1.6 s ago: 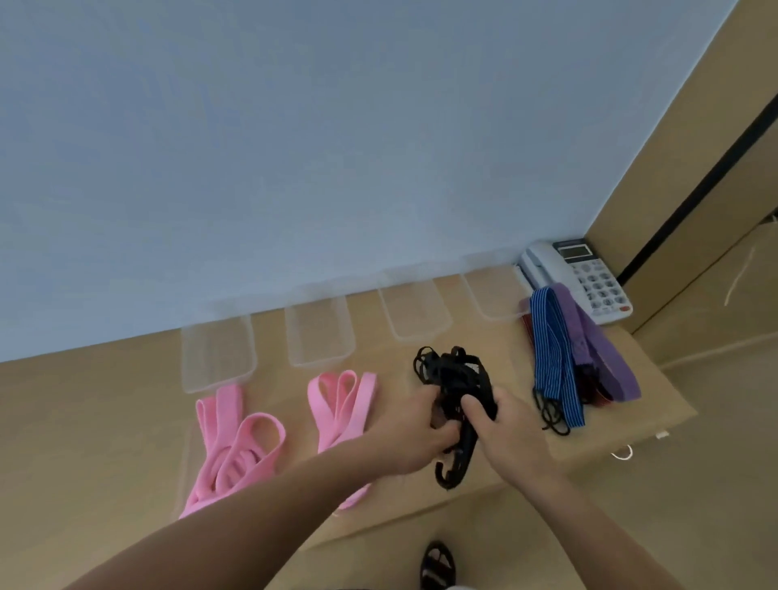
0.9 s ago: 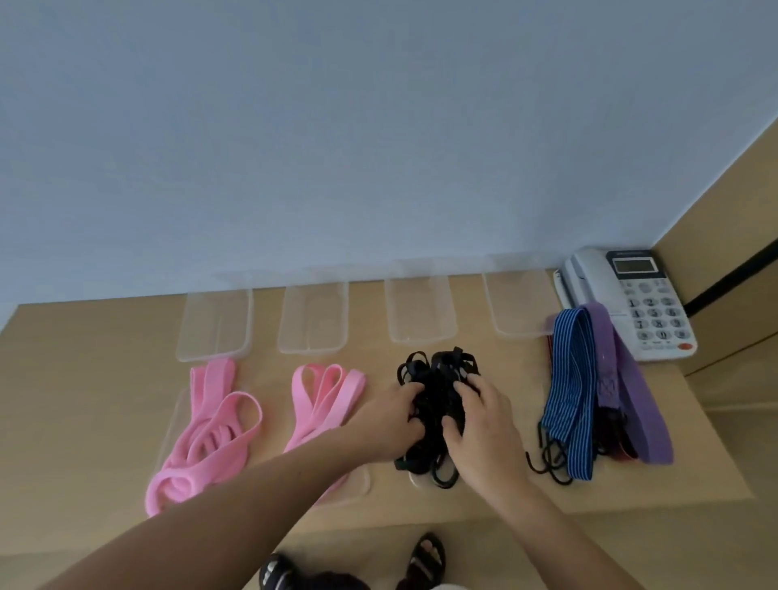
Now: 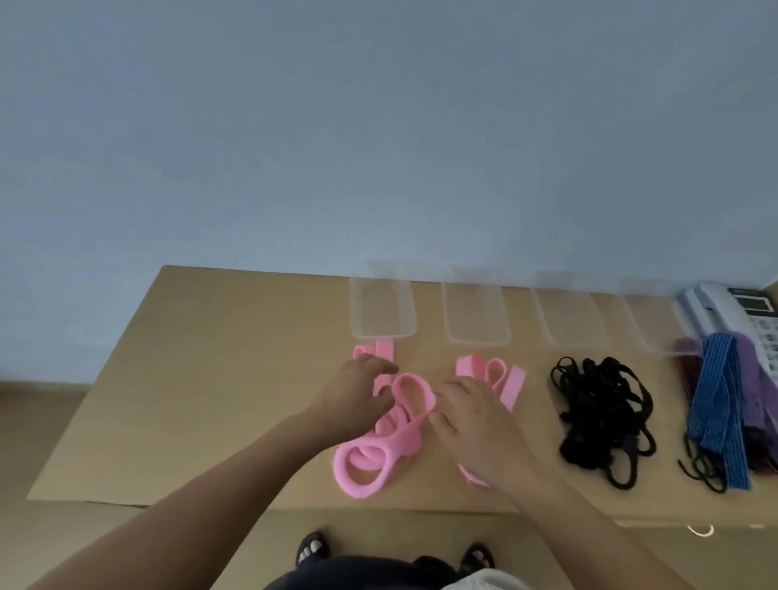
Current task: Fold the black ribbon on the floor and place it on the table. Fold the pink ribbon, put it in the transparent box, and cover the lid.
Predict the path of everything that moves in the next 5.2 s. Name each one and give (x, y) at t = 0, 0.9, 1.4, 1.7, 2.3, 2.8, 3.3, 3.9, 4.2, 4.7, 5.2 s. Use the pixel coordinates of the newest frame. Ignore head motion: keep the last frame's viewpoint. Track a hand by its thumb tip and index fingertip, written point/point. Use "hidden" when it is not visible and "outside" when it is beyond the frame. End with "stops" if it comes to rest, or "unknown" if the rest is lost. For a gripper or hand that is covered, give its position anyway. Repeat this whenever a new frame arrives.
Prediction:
pink band with loop handles: (389, 435) (386, 411) (409, 374) (416, 371) (408, 364) (389, 375) (390, 378) (388, 362) (390, 350) (391, 359) (387, 349)
left hand: (388, 386)/(397, 364) (375, 408)/(372, 416) (395, 342)/(407, 352) (399, 325)/(404, 341) (404, 308)/(411, 322) (383, 324)/(380, 331) (383, 347)/(381, 366) (379, 346)/(375, 350) (382, 339)/(376, 334) (392, 325)/(382, 327) (388, 344)/(387, 316)
right hand: (435, 405)/(429, 385) (392, 411)/(392, 409) (413, 393)/(417, 361) (440, 344)/(438, 321) (416, 304)/(412, 299) (400, 309)/(390, 322) (387, 341)/(386, 332) (387, 349)/(390, 336) (396, 338)/(396, 326) (398, 336)/(392, 324) (402, 331)/(399, 311)

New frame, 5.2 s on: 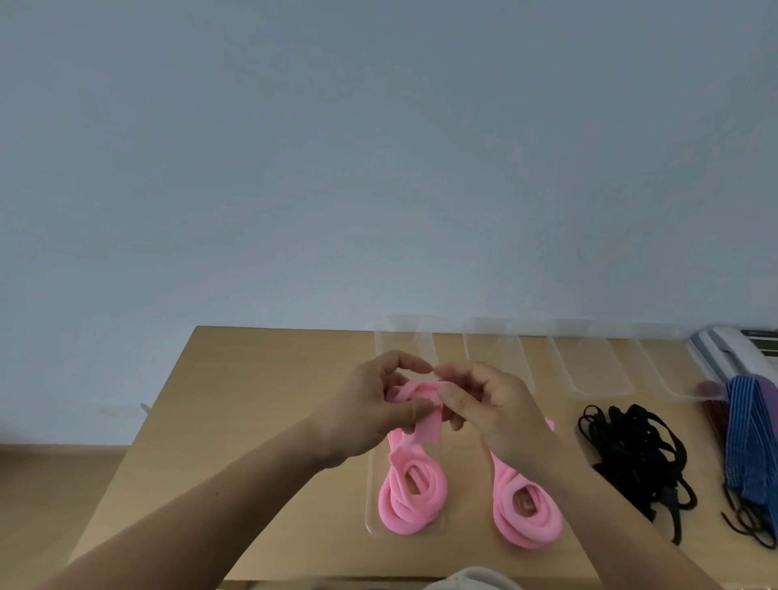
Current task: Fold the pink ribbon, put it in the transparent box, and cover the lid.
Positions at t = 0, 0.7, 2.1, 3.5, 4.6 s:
left hand: (428, 403)/(424, 376) (439, 392)/(436, 387) (443, 405)/(429, 387) (435, 410)/(427, 388) (431, 402)/(425, 397)
right hand: (440, 390)/(435, 371) (437, 398)/(437, 382) (444, 392)/(448, 393) (439, 402)/(443, 384) (428, 422)/(433, 396)

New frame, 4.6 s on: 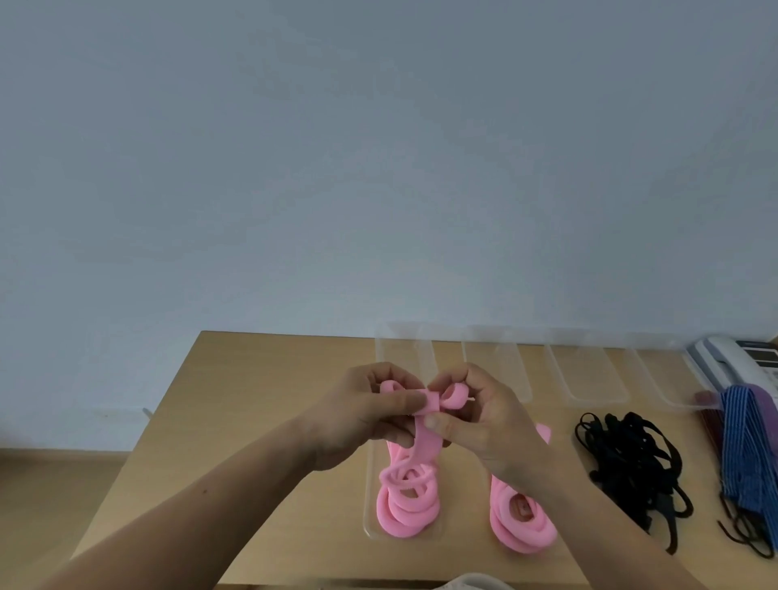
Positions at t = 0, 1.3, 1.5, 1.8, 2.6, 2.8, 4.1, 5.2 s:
pink band with loop handles: (427, 414) (421, 414) (430, 423) (429, 417) (431, 411) (431, 412) (432, 390) (420, 399)
left hand: (427, 401)/(422, 398) (428, 408)/(425, 386) (427, 416)/(424, 382) (418, 409)/(422, 400) (425, 423)/(425, 402) (420, 405)/(428, 407) (423, 406)/(425, 375) (407, 401)/(394, 391)
right hand: (424, 421)/(429, 395) (436, 387)/(433, 387) (432, 395)/(433, 389) (429, 408)/(431, 381) (430, 404)/(435, 391) (423, 420)/(431, 387) (437, 404)/(441, 373) (430, 381)/(423, 377)

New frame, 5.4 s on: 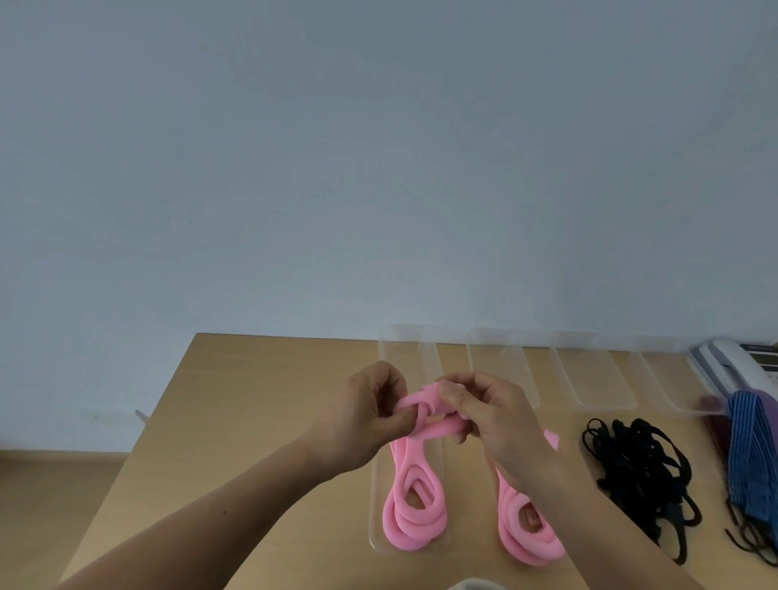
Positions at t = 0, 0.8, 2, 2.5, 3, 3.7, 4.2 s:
pink band with loop handles: (432, 410) (392, 396) (412, 356) (405, 348) (398, 345) (399, 351) (406, 352)
left hand: (422, 410)/(398, 406) (392, 415)/(399, 381) (409, 348)/(406, 353) (389, 358)/(383, 336) (388, 352)/(390, 337) (387, 360)/(383, 334) (399, 360)/(395, 363)
right hand: (443, 389)/(436, 386) (404, 400)/(408, 381) (418, 375)/(416, 349) (420, 358)/(419, 346) (421, 359)/(420, 349) (415, 358)/(416, 347) (422, 366)/(420, 355)

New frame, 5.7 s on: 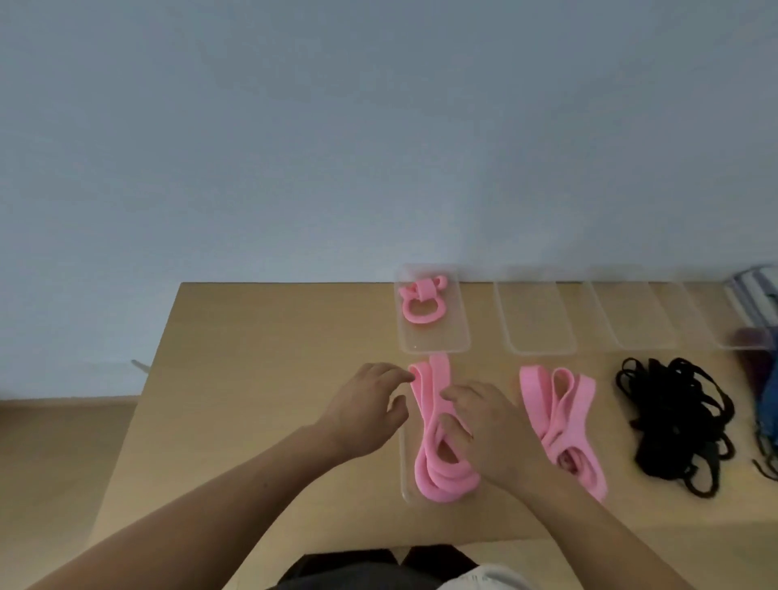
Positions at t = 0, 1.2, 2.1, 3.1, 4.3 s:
pink band with loop handles: (438, 423) (466, 363) (482, 384) (477, 389) (467, 374)
left hand: (402, 393)/(415, 369) (478, 368)/(482, 364) (501, 366)/(494, 365) (480, 376)/(479, 383) (478, 371)/(473, 364)
right hand: (444, 413)/(442, 400) (506, 362)/(491, 359) (533, 349)/(505, 355) (493, 383)/(499, 366) (492, 380)/(500, 365)

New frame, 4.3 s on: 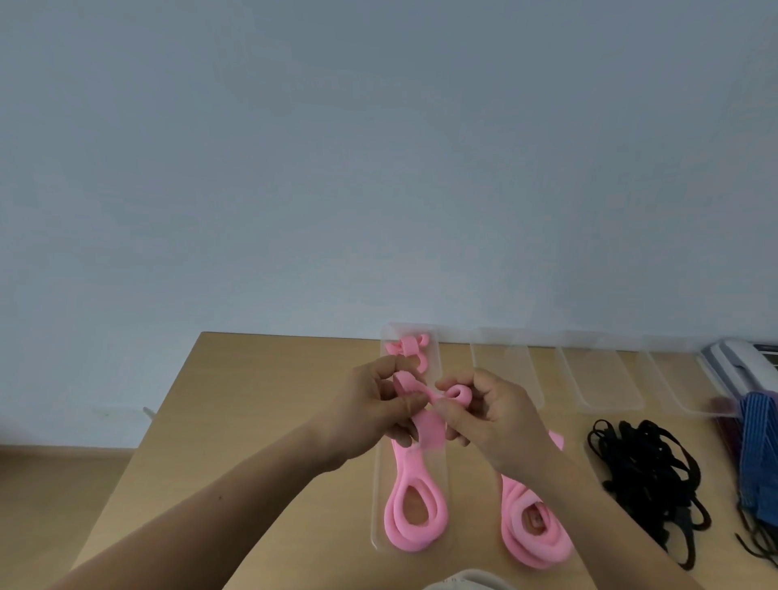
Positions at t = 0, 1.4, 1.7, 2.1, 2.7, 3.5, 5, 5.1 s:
left hand: (422, 397)/(419, 391) (433, 391)/(439, 391) (438, 412)/(431, 381) (440, 414)/(444, 402) (447, 411)/(436, 393) (444, 406)/(450, 407) (441, 422)/(437, 399) (437, 427)/(435, 402)
right hand: (433, 405)/(438, 391) (442, 402)/(439, 390) (443, 405)/(442, 390) (445, 404)/(447, 385) (447, 415)/(446, 381) (445, 409)/(449, 383) (452, 413)/(450, 393) (456, 399)/(448, 401)

